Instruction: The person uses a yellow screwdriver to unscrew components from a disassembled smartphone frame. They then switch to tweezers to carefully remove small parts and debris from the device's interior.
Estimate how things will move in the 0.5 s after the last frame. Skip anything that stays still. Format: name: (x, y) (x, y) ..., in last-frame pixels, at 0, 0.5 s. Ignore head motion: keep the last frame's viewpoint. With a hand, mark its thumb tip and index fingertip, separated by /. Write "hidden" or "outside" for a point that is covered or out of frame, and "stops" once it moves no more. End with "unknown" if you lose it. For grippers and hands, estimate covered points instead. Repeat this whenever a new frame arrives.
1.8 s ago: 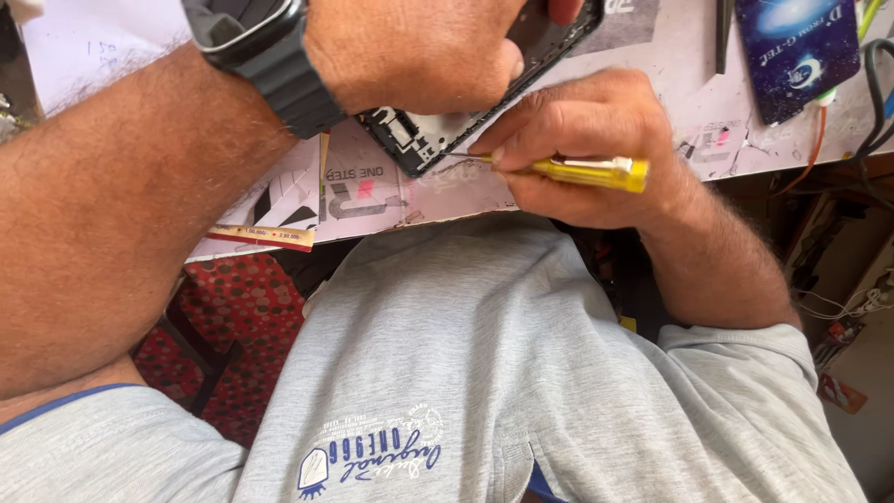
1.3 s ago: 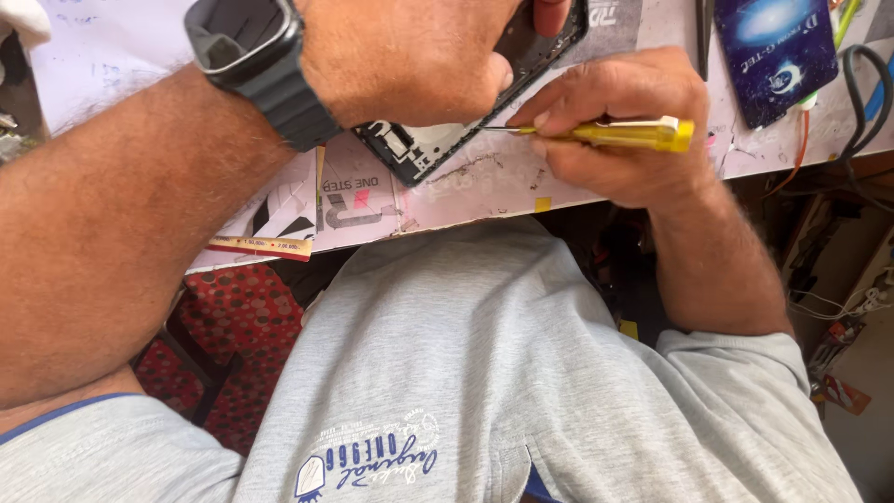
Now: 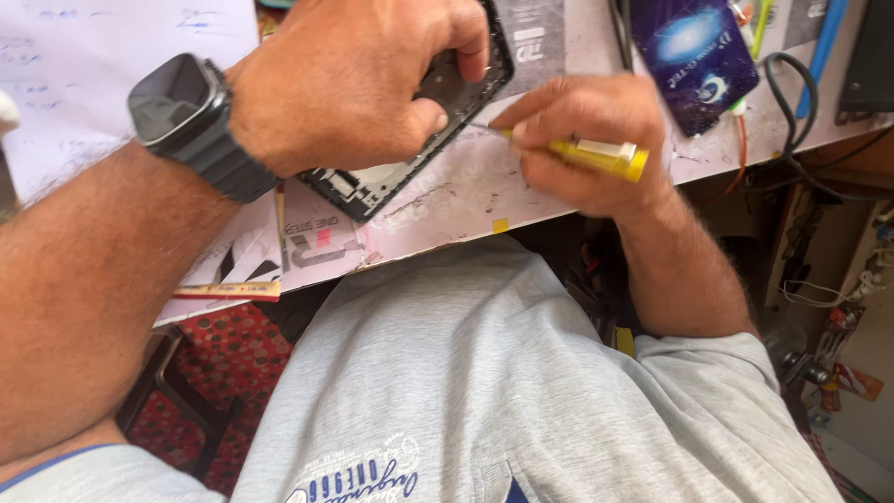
yellow screwdriver: (570, 148) (541, 168)
right hand: (533, 126)/(542, 117) (505, 161)/(513, 150)

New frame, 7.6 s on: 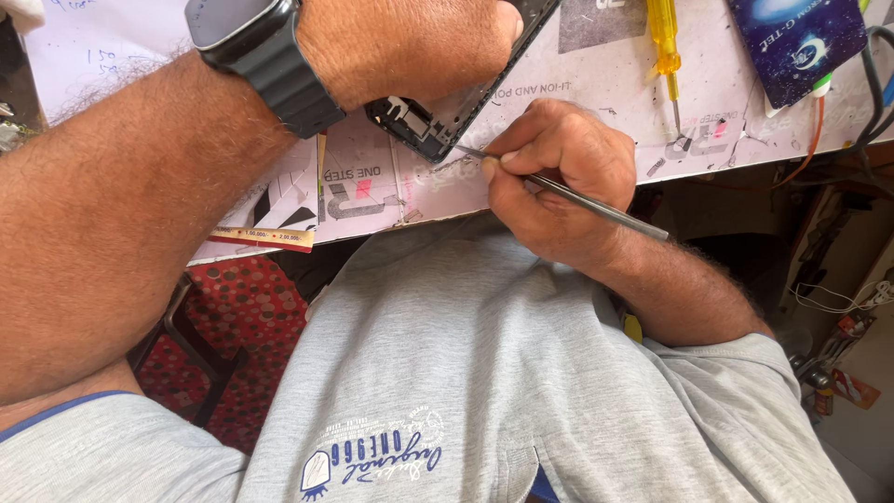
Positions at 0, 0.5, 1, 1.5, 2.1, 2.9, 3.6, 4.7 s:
metal tweezers: (564, 191) (580, 194) (553, 203) (563, 195) (566, 199) (549, 209) (579, 173) (530, 177)
left hand: (466, 54)/(460, 39) (498, 33)/(464, 32) unknown
right hand: (496, 153)/(522, 165) (500, 155)/(531, 163) (485, 162)/(516, 174) (487, 157)/(519, 167) (497, 154)/(527, 168) (482, 167)/(513, 178) (500, 140)/(532, 151) (464, 167)/(487, 154)

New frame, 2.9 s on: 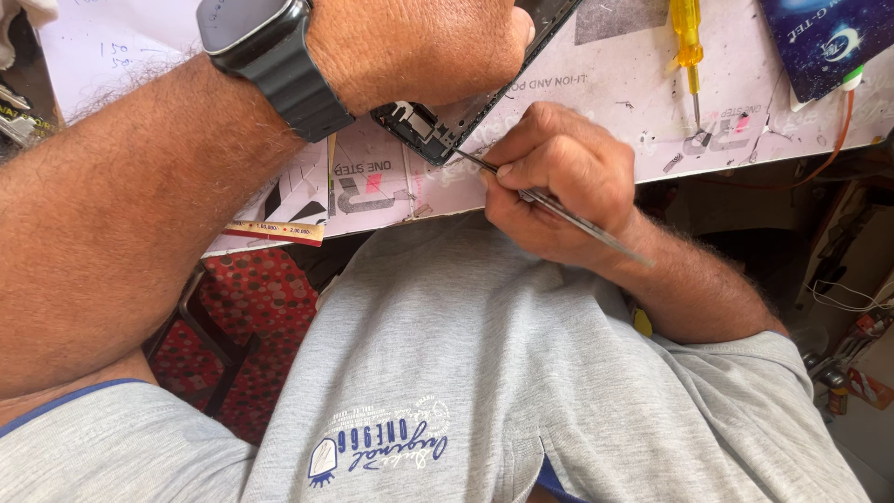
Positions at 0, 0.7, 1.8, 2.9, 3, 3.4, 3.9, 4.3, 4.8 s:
metal tweezers: (555, 207) (586, 170) (535, 174) (613, 207) (622, 182) (601, 166) (580, 186) stops
left hand: (481, 41)/(466, 37) (472, 50)/(468, 34) (455, 95)/(462, 45) unknown
right hand: (487, 164)/(518, 175) (506, 136)/(538, 148) (469, 164)/(492, 151) (543, 210)/(548, 161) (557, 164)/(550, 128) (523, 147)/(532, 120) (501, 160)/(525, 165) stops

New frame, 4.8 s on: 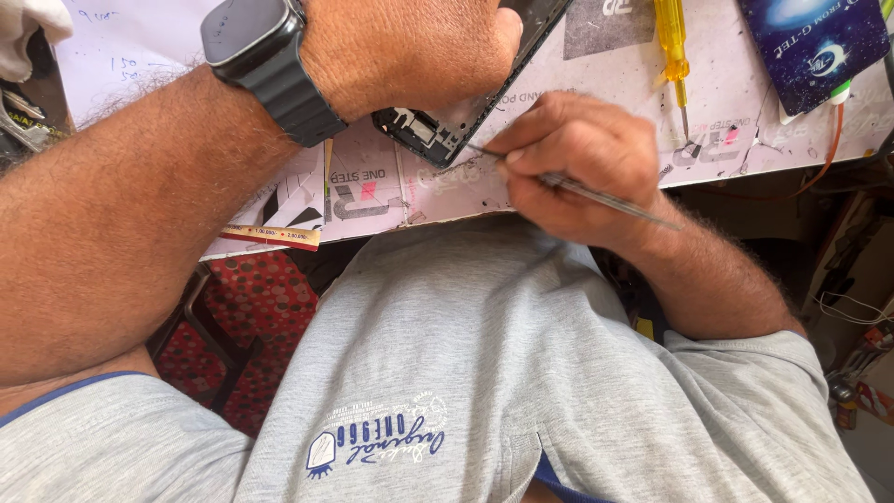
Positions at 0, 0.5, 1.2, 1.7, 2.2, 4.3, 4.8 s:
metal tweezers: (576, 187) (567, 188) (584, 174) (589, 165) (585, 180) (596, 156) (618, 130)
left hand: (491, 43)/(462, 35) (494, 33)/(461, 31) (476, 50)/(457, 44) (480, 45)/(458, 36) (491, 22)/(461, 25) (486, 34)/outside (491, 30)/outside
right hand: (495, 159)/(523, 166) (495, 161)/(525, 168) (512, 141)/(534, 154) (517, 136)/(535, 150) (517, 142)/(536, 155) (525, 128)/(552, 134) (540, 105)/(568, 111)

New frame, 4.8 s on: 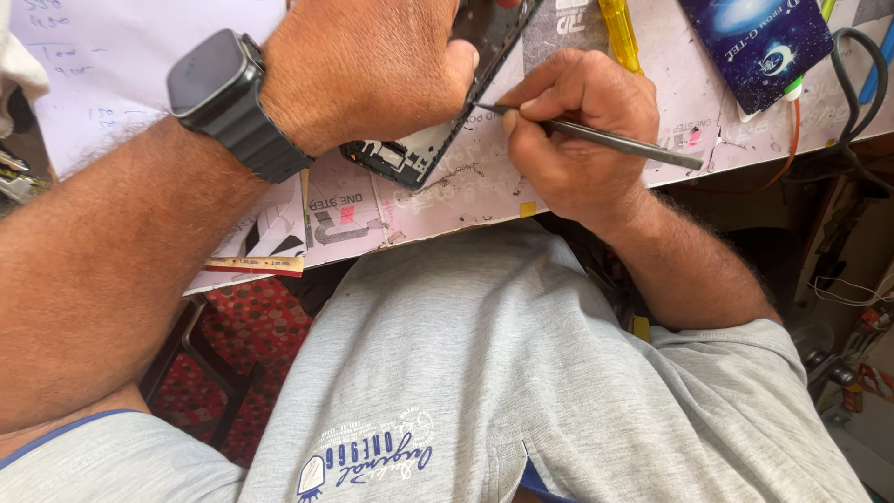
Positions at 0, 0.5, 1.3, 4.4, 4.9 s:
metal tweezers: (587, 134) (604, 133) (593, 141) (593, 155) (558, 181)
left hand: (456, 45)/(479, 1) (453, 47)/(497, 2) (453, 51)/(494, 11) (459, 42)/(460, 2) unknown
right hand: (509, 114)/(536, 119) (525, 105)/(554, 106) (514, 114)/(540, 116) (504, 140)/(539, 133) (486, 134)/(518, 144)

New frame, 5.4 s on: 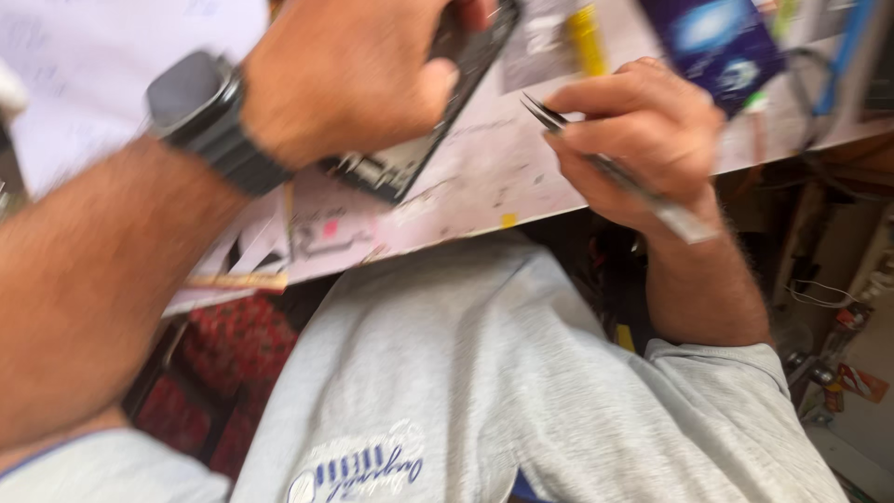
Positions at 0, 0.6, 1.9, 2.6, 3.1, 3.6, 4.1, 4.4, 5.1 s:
black smartphone frame: (422, 95) (422, 82) (433, 93) (468, 125) (474, 101) (426, 78) (461, 63) (485, 97) (456, 120)
metal tweezers: (615, 170) (561, 106) (581, 82) hidden hidden (558, 80) (558, 80) (569, 58) (593, 50)
left hand: (437, 67)/(465, 19) (439, 58)/(471, 15) (439, 83)/outside (483, 10)/(549, 30) (436, 8)/(441, 35) (442, 171)/outside (465, 44)/(497, 4) (424, 22)/(499, 31) outside
right hand: (548, 136)/(584, 144) (601, 78)/(626, 16) (576, 103)/(598, 59) (586, 113)/(563, 91) (582, 113)/(570, 85) (513, 142)/(497, 130) (592, 112)/(617, 93) (601, 100)/(614, 91) (568, 88)/(576, 81)

